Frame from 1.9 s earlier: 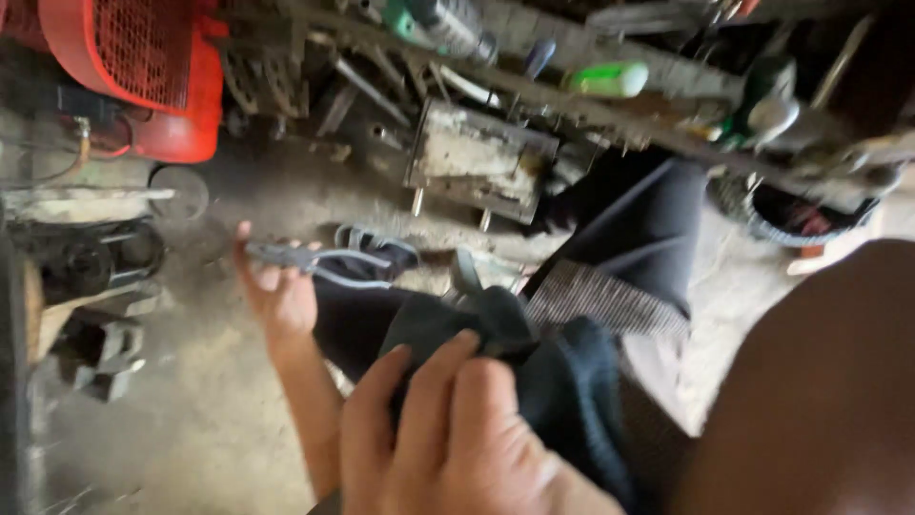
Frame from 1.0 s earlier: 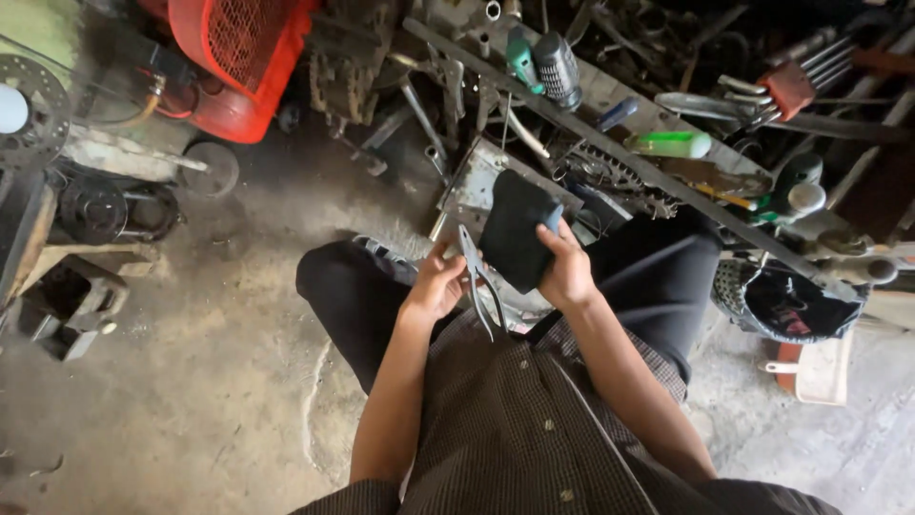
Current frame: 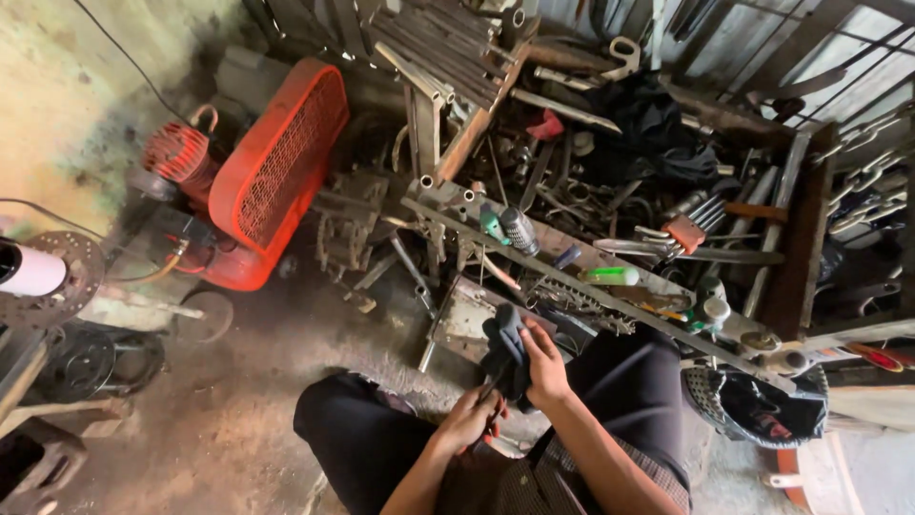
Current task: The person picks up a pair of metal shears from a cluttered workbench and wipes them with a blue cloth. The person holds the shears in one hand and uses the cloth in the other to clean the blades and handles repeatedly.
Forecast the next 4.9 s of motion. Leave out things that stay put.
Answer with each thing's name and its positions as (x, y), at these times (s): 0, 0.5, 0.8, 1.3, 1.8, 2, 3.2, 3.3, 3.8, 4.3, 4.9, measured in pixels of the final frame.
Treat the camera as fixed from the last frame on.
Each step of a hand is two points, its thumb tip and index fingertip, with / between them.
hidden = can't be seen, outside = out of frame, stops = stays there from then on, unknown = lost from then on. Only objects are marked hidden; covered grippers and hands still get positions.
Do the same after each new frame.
metal pliers (shears): (490, 388) (500, 374) (509, 382) (524, 396) (510, 392) (497, 383) (450, 383) (453, 386) (450, 393) (489, 383) (436, 377)
dark blue cloth: (508, 352) (527, 352) (510, 363) (533, 362) (528, 362) (510, 368) (491, 421) (498, 424) (488, 424) (498, 381) (486, 407)
left hand: (496, 393)/(501, 408) (489, 382)/(499, 404) (496, 386)/(501, 407) (520, 407)/(521, 428) (504, 404)/(502, 406) (497, 395)/(496, 402) (448, 405)/(448, 406) (449, 409)/(449, 410) (448, 415)/(450, 421) (492, 406)/(492, 407) (433, 407)/(443, 426)
right hand: (524, 334)/(520, 323) (551, 340)/(536, 330) (524, 341)/(514, 338) (569, 329)/(540, 340) (557, 336)/(529, 342) (539, 343)/(512, 347) (497, 396)/(480, 407) (500, 394)/(484, 417) (485, 403)/(480, 422) (487, 401)/(492, 391) (501, 380)/(485, 392)

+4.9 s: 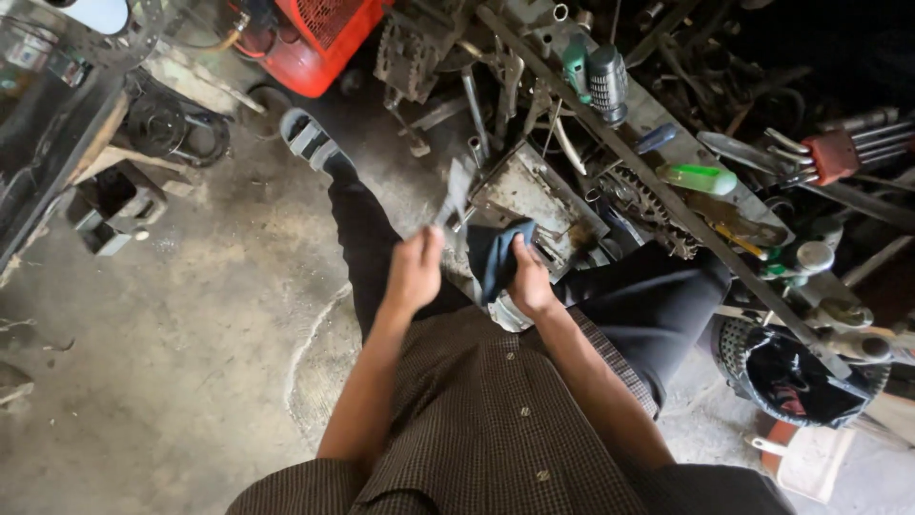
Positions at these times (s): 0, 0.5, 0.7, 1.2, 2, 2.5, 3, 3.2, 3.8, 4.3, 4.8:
metal pliers (shears): (449, 205) (491, 258) (479, 244) (499, 263) (506, 271) (500, 267) (486, 268) (483, 267) (472, 246) (494, 268) (493, 269)
dark blue cloth: (495, 255) (508, 250) (482, 276) (516, 241) (529, 241) (566, 234) (515, 236) (510, 240) (517, 236) (517, 236) (510, 238)
left hand: (437, 232)/(442, 255) (480, 272)/(469, 285) (470, 262)/(466, 272) (490, 280)/(479, 292) (497, 286)/(488, 299) (491, 287)/(483, 295) (488, 284)/(475, 290) (483, 280)/(475, 288) (462, 258)/(463, 279) (483, 269)/(475, 278) (475, 274)/(466, 292)
right hand: (519, 234)/(499, 241) (537, 231)/(507, 227) (502, 250)/(477, 253) (544, 222)/(525, 221) (548, 214)/(536, 221) (601, 217)/(569, 208) (516, 230)/(513, 232) (515, 233)/(504, 237) (542, 223)/(529, 218) (536, 221)/(527, 218) (545, 223)/(510, 219)

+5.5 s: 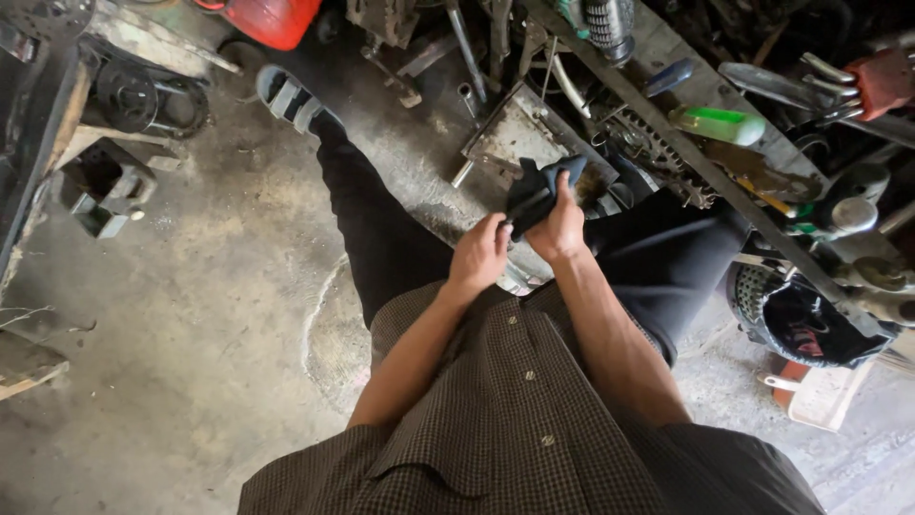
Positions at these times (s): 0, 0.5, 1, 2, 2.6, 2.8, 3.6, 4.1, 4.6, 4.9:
metal pliers (shears): (515, 217) (480, 201) (484, 202) (486, 217) (514, 224) (522, 214) (440, 186) (496, 204) (483, 215) (456, 226)
dark blue cloth: (538, 193) (495, 217) (510, 225) (514, 222) (530, 254) (538, 251) (537, 232) (528, 245) (507, 246) (494, 247)
left hand: (508, 228)/(503, 219) (468, 216)/(465, 209) (475, 217)/(472, 211) (490, 240)/(494, 242) (492, 231)/(474, 195) (487, 215)/(492, 201) (428, 182)/(432, 181) (492, 217)/(480, 194) (489, 219)/(486, 205) (455, 208)/(452, 201)
right hand: (570, 172)/(538, 170) (528, 177)/(490, 188) (520, 206)/(498, 205) (518, 223)/(518, 218) (528, 230)/(519, 233) (534, 230)/(521, 239) (547, 203)/(531, 211) (528, 213)/(520, 226) (504, 230)/(497, 235) (482, 247)/(490, 241)

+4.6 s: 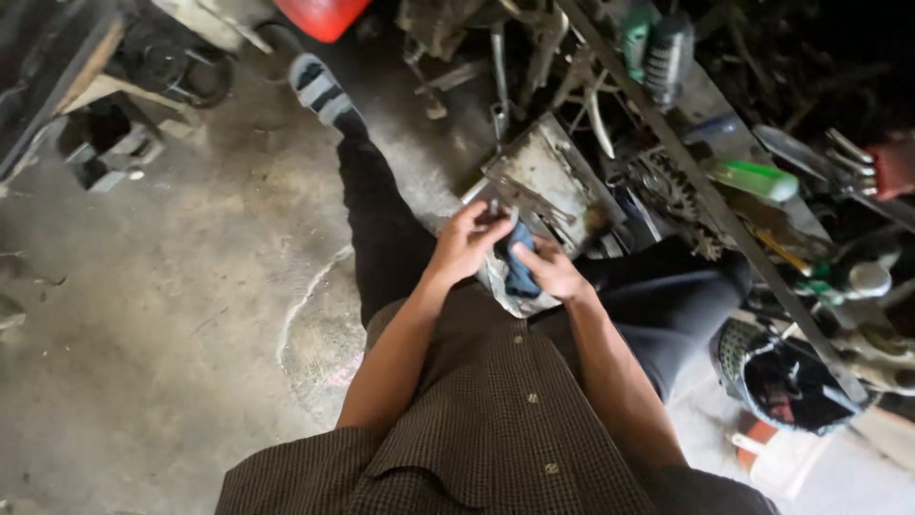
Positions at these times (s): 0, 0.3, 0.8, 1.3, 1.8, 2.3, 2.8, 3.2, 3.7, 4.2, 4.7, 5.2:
metal pliers (shears): (506, 226) (476, 232) (475, 236) (475, 227) (468, 222) (487, 256) (499, 267) (513, 258) (504, 262) (491, 261) (501, 261) (512, 257)
dark blue cloth: (519, 262) (508, 260) (501, 245) (506, 241) (500, 254) (507, 240) (518, 239) (549, 220) (539, 227) (520, 238) (538, 231) (532, 262)
left hand: (512, 231)/(511, 218) (479, 215)/(477, 208) (486, 219)/(477, 223) (475, 211)/(468, 202) (489, 217)/(485, 209) (468, 220)/(497, 238) (493, 236)/(507, 251) (496, 244)/(510, 261) (491, 248)/(509, 270) (476, 238)/(490, 267) (490, 239)/(498, 267) (500, 243)/(494, 271)
right hand: (520, 245)/(510, 249) (498, 257)/(504, 254) (493, 252)/(505, 248) (498, 249)/(514, 249) (493, 260)/(501, 259) (520, 231)/(528, 220) (514, 236)/(517, 229) (540, 218)/(550, 213) (533, 226)/(547, 216) (513, 241)/(526, 226) (531, 227)/(546, 220) (544, 226)/(516, 232)

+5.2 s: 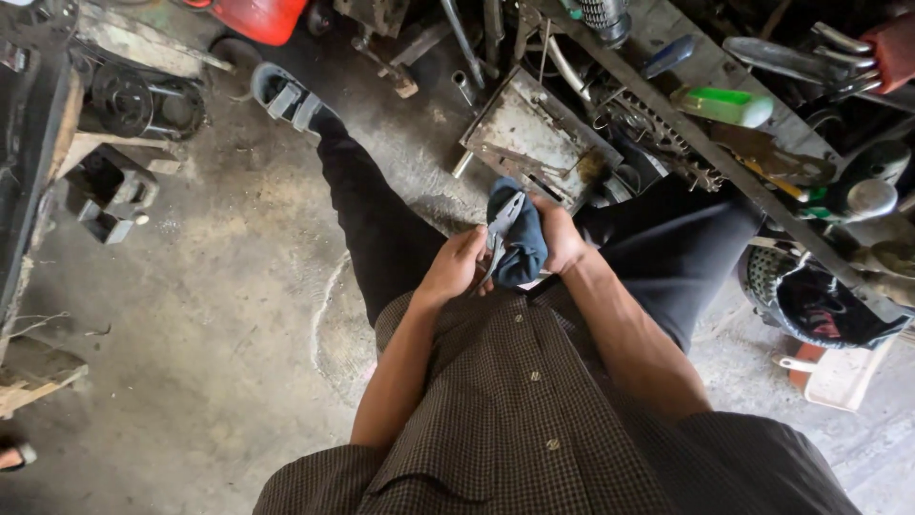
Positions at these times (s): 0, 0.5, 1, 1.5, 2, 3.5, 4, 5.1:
metal pliers (shears): (496, 239) (476, 226) (465, 201) (470, 220) (485, 214) (507, 240) (519, 235) (518, 228)
dark blue cloth: (520, 237) (504, 200) (504, 207) (486, 206) (540, 166) (517, 200) (526, 208) (533, 192)
left hand: (480, 228)/(482, 257) (482, 232)/(469, 235) (468, 219)/(459, 226) (479, 234)/(464, 223) (488, 234)/(470, 229) (503, 239)/(514, 266) (520, 241)/(515, 262) (520, 240)/(506, 256)
right hand: (525, 197)/(496, 211) (513, 198)/(516, 188) (503, 210)/(508, 196) (485, 209)/(493, 197) (528, 169)/(539, 164) (565, 171)/(508, 173) (550, 169)/(519, 181) (545, 162)/(535, 170)

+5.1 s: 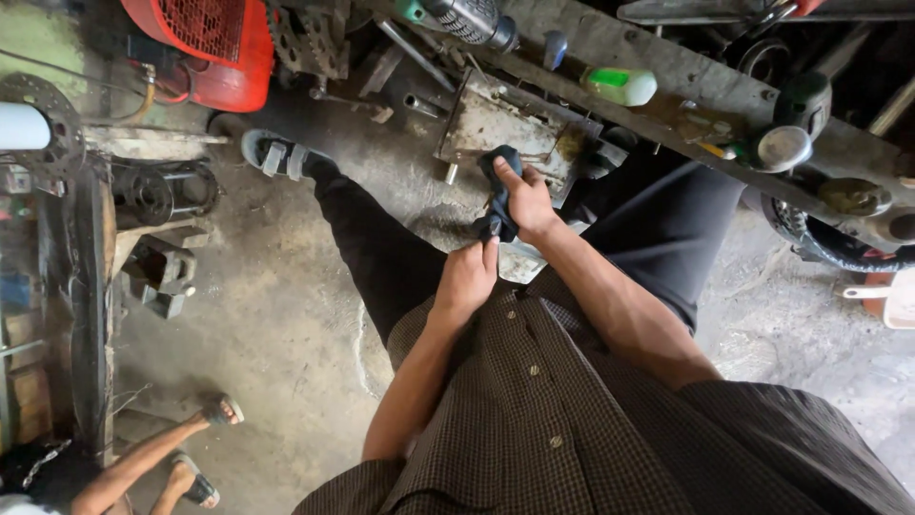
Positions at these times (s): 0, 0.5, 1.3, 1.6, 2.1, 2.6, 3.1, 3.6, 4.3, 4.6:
metal pliers (shears): (493, 229) (489, 238) (449, 207) (448, 211) (469, 233) (470, 222) (466, 210) (472, 208) (473, 208) (456, 211)
dark blue cloth: (499, 190) (492, 192) (478, 233) (479, 238) (495, 259) (498, 259) (499, 245) (499, 229) (508, 249) (485, 242)
left hand: (496, 240)/(490, 258) (489, 249)/(489, 269) (444, 224)/(439, 225) (439, 224)/(442, 231) (422, 208)/(446, 200) (431, 194)/(446, 192) (442, 197)/(447, 196) (473, 203)/(465, 203) (472, 206)/(465, 206) (447, 205)/(439, 204)
right hand: (500, 159)/(496, 168) (495, 160)/(485, 177) (478, 188)/(453, 205) (468, 201)/(462, 226) (475, 206)/(468, 239) (486, 227)/(472, 237) (502, 199)/(480, 225) (487, 240)/(493, 218) (492, 242)/(484, 230) (488, 258)/(485, 234)

